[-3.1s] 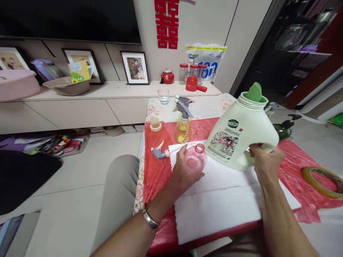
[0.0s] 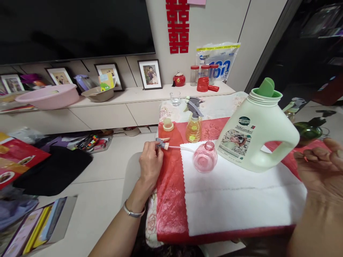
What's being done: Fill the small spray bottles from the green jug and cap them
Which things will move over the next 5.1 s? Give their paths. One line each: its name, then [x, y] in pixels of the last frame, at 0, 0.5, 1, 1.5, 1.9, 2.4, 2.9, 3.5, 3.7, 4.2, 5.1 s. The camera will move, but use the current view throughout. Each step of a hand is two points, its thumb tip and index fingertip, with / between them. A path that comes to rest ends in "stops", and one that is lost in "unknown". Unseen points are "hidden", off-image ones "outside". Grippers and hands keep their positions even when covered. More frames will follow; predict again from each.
grey and pink spray trigger head: [161, 144] [144, 119] [176, 105] [194, 114] [204, 125] [208, 133] [208, 133] [207, 134] [208, 134] [216, 133] [216, 136]
left hand: [157, 149]/[160, 145] [137, 125]/[134, 120] [169, 115]/[174, 110] [188, 129]/[197, 126] [198, 139]/[206, 136] [205, 149]/[213, 146] [205, 147]/[199, 134] [211, 146]/[208, 137] [211, 146]/[209, 137] [215, 144]/[214, 134] [213, 148]/[215, 138]

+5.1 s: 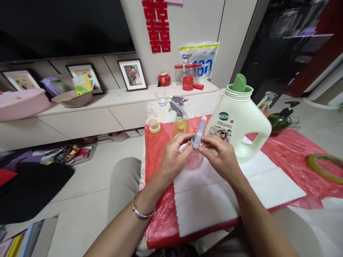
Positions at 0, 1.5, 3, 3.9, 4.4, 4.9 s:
left hand: [197, 145]/[198, 136] [196, 146]/[194, 138] stops
right hand: [199, 146]/[197, 140] [199, 144]/[195, 139] [198, 147]/[195, 144] [194, 149]/[194, 143] [196, 148]/[189, 142] [196, 147]/[193, 137]

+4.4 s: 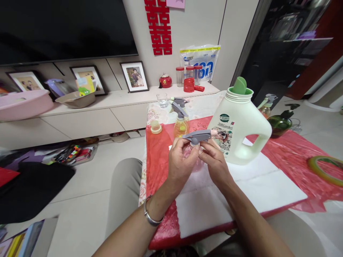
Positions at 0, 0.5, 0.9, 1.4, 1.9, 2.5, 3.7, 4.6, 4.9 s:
right hand: [197, 149]/[190, 143] [197, 148]/[194, 139] [196, 150]/[196, 142] [201, 149]/[201, 152] [198, 148]/[197, 145] [197, 147]/[195, 142] [198, 148]/[195, 146] [200, 146]/[196, 147] [197, 147]/[197, 144]

